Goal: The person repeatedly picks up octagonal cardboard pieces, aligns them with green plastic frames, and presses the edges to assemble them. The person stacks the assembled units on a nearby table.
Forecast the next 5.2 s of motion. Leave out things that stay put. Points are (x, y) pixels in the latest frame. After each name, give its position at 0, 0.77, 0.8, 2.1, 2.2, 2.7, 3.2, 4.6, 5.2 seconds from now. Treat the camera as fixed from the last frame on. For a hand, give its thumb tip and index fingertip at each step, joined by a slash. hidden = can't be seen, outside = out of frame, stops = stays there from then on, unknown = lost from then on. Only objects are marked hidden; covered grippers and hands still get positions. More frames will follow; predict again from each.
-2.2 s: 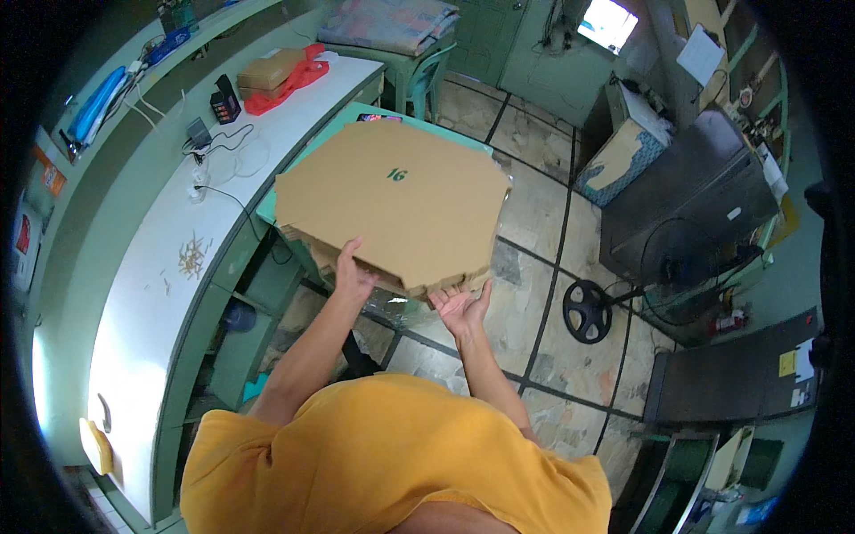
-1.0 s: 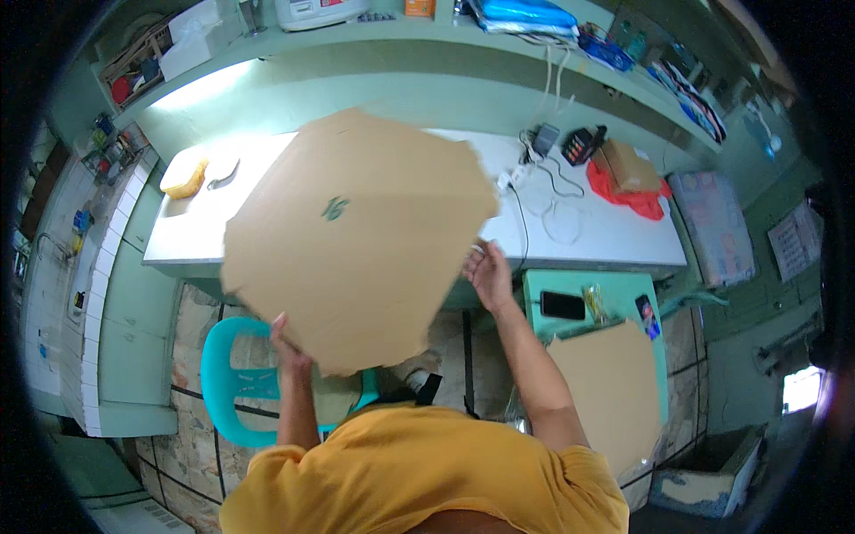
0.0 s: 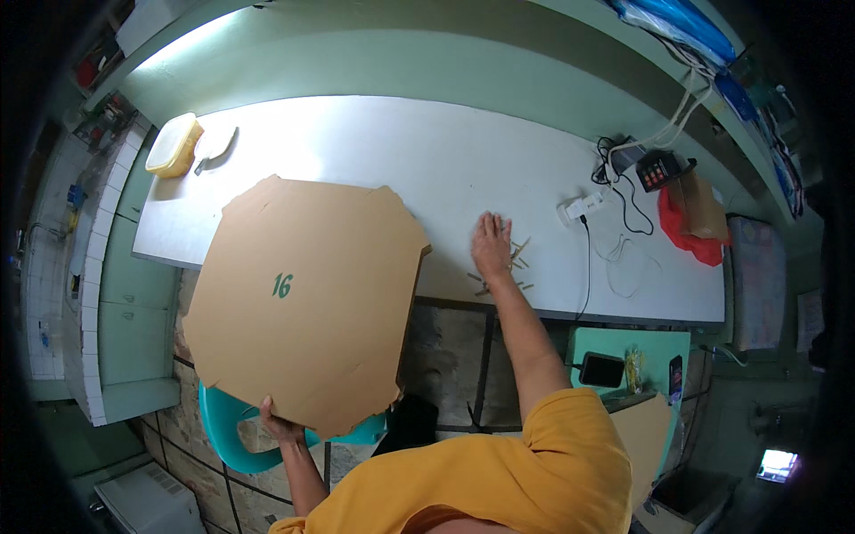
stack of flat octagonal cardboard blanks marked 16: (307, 300) (191, 266) (178, 270) (354, 235) (356, 263) stops
octagonal cardboard box piece with green edges: (644, 441) (644, 441) (644, 441) (644, 441) (644, 441) (595, 468) (592, 453) (669, 476) (696, 532)
left hand: (264, 399)/(273, 377) (162, 331)/(154, 298) (166, 337)/(149, 301) (316, 320)/(322, 290) (336, 331)/(327, 293) (568, 435)/(581, 433) (597, 383)/(593, 373) (676, 452)/(680, 438) outside/(729, 525)
right hand: (473, 233)/(482, 213) (325, 277)/(308, 249) (329, 262)/(306, 238) (532, 361)/(527, 351) (601, 405)/(599, 396) (560, 529)/(568, 531) (567, 525)/(572, 522) outside unknown

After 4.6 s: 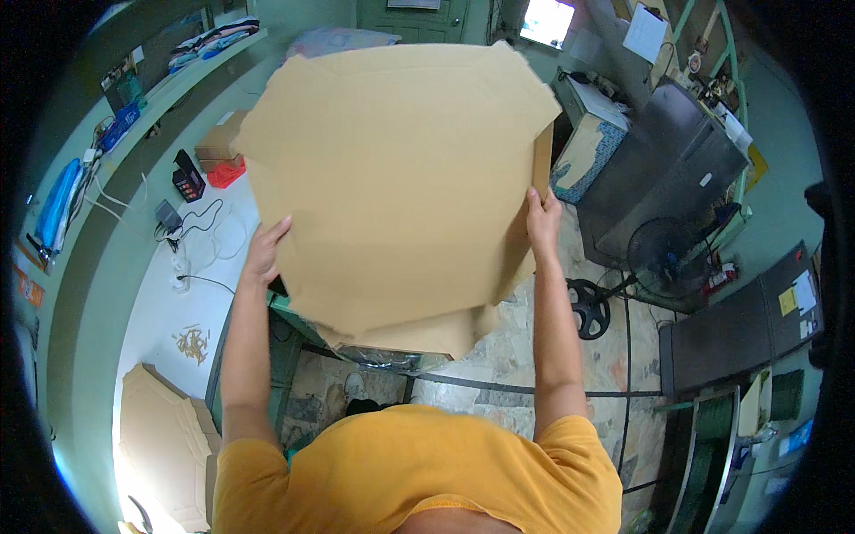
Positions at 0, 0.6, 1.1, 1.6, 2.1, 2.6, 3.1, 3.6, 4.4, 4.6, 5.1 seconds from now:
octagonal cardboard box piece with green edges: (398, 187) (460, 137) (457, 208) (427, 245) (411, 276) (427, 273) (424, 274) (424, 262) (430, 265) (434, 259) (432, 281)
left hand: (285, 217)/(294, 207) (338, 143)/(310, 115) (331, 225)/(327, 194) (363, 275)/(338, 257) (354, 324)/(359, 297) (386, 331)/(385, 326) (386, 343)/(387, 324) (386, 320)/(384, 316) (397, 337)/(393, 327) (392, 327)/(382, 319) (363, 347)/(366, 345)
right hand: (528, 190)/(534, 178) (591, 203)/(638, 168) (575, 220)/(569, 211) (517, 206)/(542, 195) (479, 342)/(464, 322) (458, 324)/(453, 319) (452, 369)/(452, 323) (447, 322)/(455, 321) (433, 343)/(439, 336) (429, 336)/(433, 330) (407, 332)/(418, 313)

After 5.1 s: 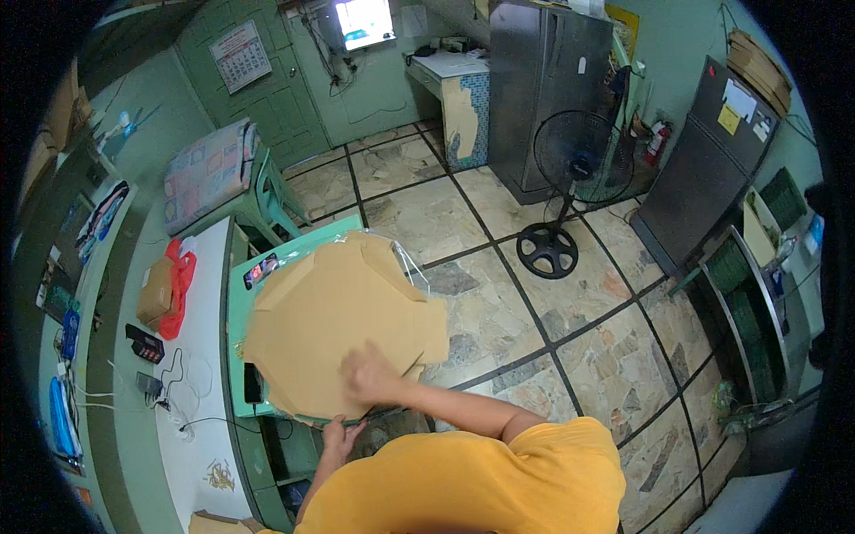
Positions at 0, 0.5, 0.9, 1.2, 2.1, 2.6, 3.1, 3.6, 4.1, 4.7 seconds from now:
octagonal cardboard box piece with green edges: (341, 334) (315, 304) (270, 339) (249, 372) (209, 380) (235, 384) (340, 324) (327, 331) (326, 335) (317, 332)
left hand: (340, 411)/(344, 407) (293, 404)/(289, 398) (256, 432)/(260, 424) (241, 460)/(241, 451) (208, 449)/(207, 446) (214, 455)/(216, 448) (236, 412)/(235, 411) (324, 408)/(322, 403) (329, 408)/(327, 404) (329, 414)/(328, 405)
right hand: (355, 384)/(356, 363) (409, 276)/(383, 287) (349, 327)/(346, 322) (314, 359)/(315, 360) (260, 378)/(262, 371) (289, 372)/(291, 371) (401, 334)/(406, 329) (389, 366)/(387, 360) (383, 382)/(371, 359) (381, 380)/(373, 360)

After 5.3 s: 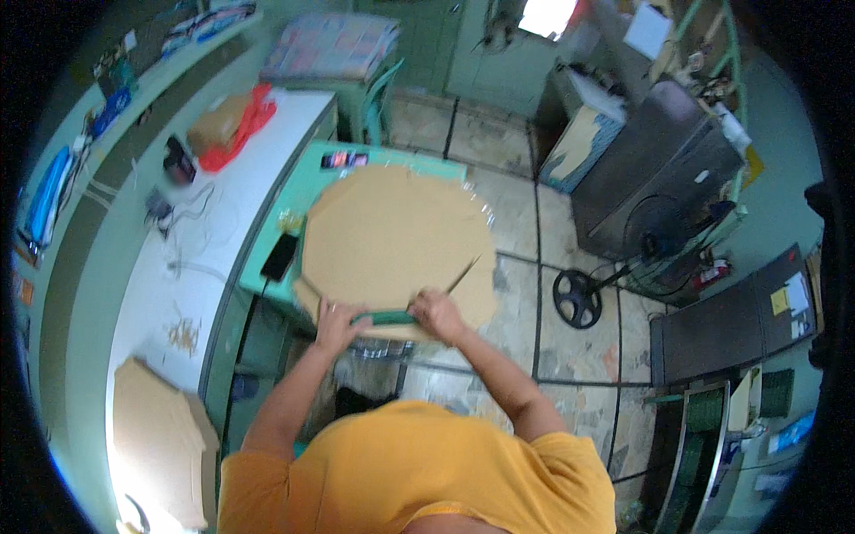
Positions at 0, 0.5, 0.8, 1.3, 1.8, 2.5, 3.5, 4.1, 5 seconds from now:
octagonal cardboard box piece with green edges: (391, 244) (397, 244) (377, 259) (389, 273) (364, 254) (251, 243) (233, 269) (362, 231) (411, 258)
left hand: (368, 321)/(364, 308) (363, 323)/(353, 317) (355, 333)/(362, 341) (322, 347)/(322, 341) (271, 305)/(286, 303) (183, 306)/(187, 310) (172, 329)/(180, 323) (184, 300)/(169, 299) (369, 316)/(368, 312)
right hand: (413, 314)/(415, 308) (406, 326)/(406, 319) (372, 354)/(372, 342) (475, 292)/(470, 288) (443, 284)/(443, 276) (313, 258)/(316, 251) (304, 266)/(309, 267) (416, 273)/(415, 275) (438, 311)/(438, 307)

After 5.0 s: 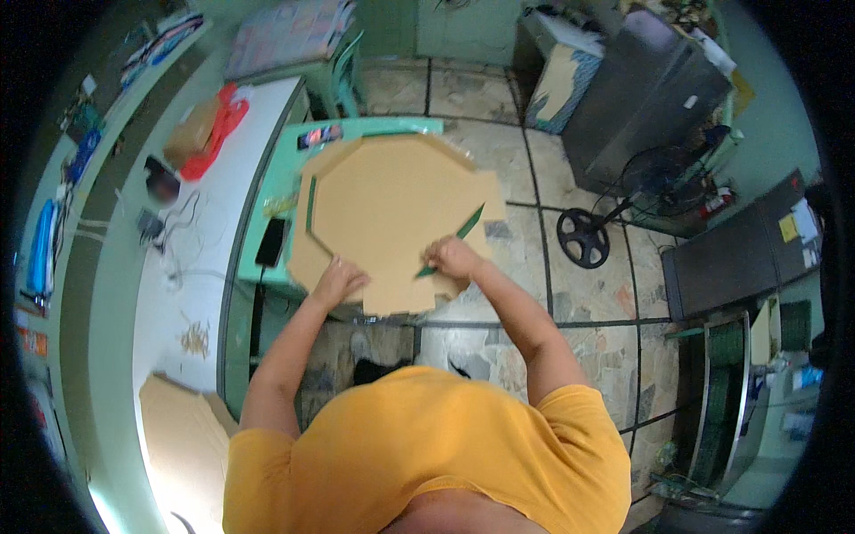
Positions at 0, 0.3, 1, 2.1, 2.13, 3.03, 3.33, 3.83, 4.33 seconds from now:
octagonal cardboard box piece with green edges: (397, 216) (394, 214) (389, 203) (387, 213) (385, 213) (323, 208) (293, 230) (230, 247) (208, 257)
left hand: (365, 282)/(363, 277) (369, 277)/(370, 272) (368, 266)/(364, 266) (376, 291)/(366, 292) (377, 294)/(373, 300) (283, 296)/(278, 290) (235, 315)/(244, 305) (179, 330)/(179, 332) (187, 332)/(187, 332)
right hand: (433, 264)/(433, 261) (432, 274)/(427, 258) (423, 254)/(427, 246) (409, 292)/(410, 285) (403, 296)/(403, 289) (411, 217)/(407, 213) (373, 230)/(369, 228) (294, 235)/(293, 234) (263, 236)/(266, 232)

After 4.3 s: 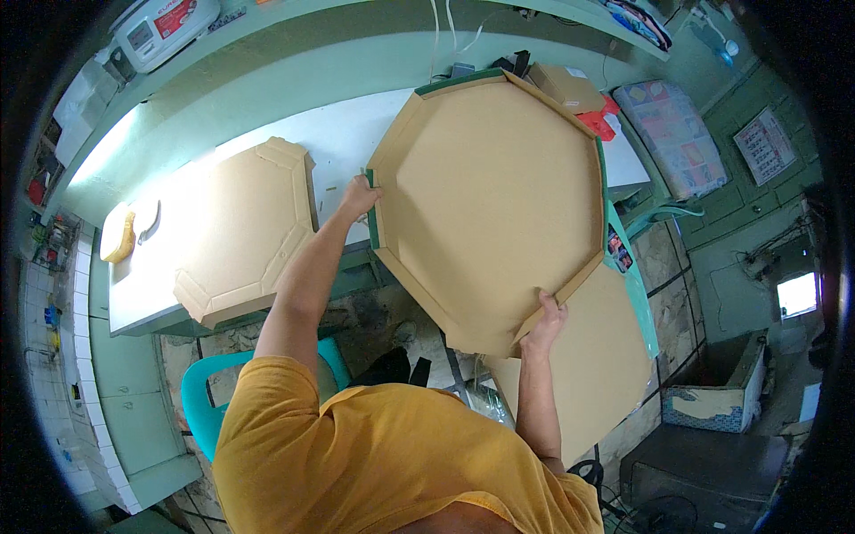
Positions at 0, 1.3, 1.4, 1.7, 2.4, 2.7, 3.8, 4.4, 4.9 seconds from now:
octagonal cardboard box piece with green edges: (486, 207) (572, 367) (575, 367) (574, 370) (577, 369) (579, 366) (579, 359) (582, 361) (615, 328)
left hand: (380, 190)/(377, 187) (503, 385)/(516, 379) (498, 382)/(503, 376) (500, 382)/(503, 376) (499, 396)/(511, 384) (521, 381)/(522, 373) (504, 385)/(530, 377) (513, 386)/(516, 378) (516, 349)/(516, 345)
right hand: (545, 291)/(546, 287) (548, 442)/(565, 432) (538, 439)/(544, 430) (541, 426)/(546, 425) (527, 435)/(549, 427) (550, 412)/(553, 410) (535, 426)/(551, 410) (529, 419)/(537, 416) (535, 413)/(562, 407)

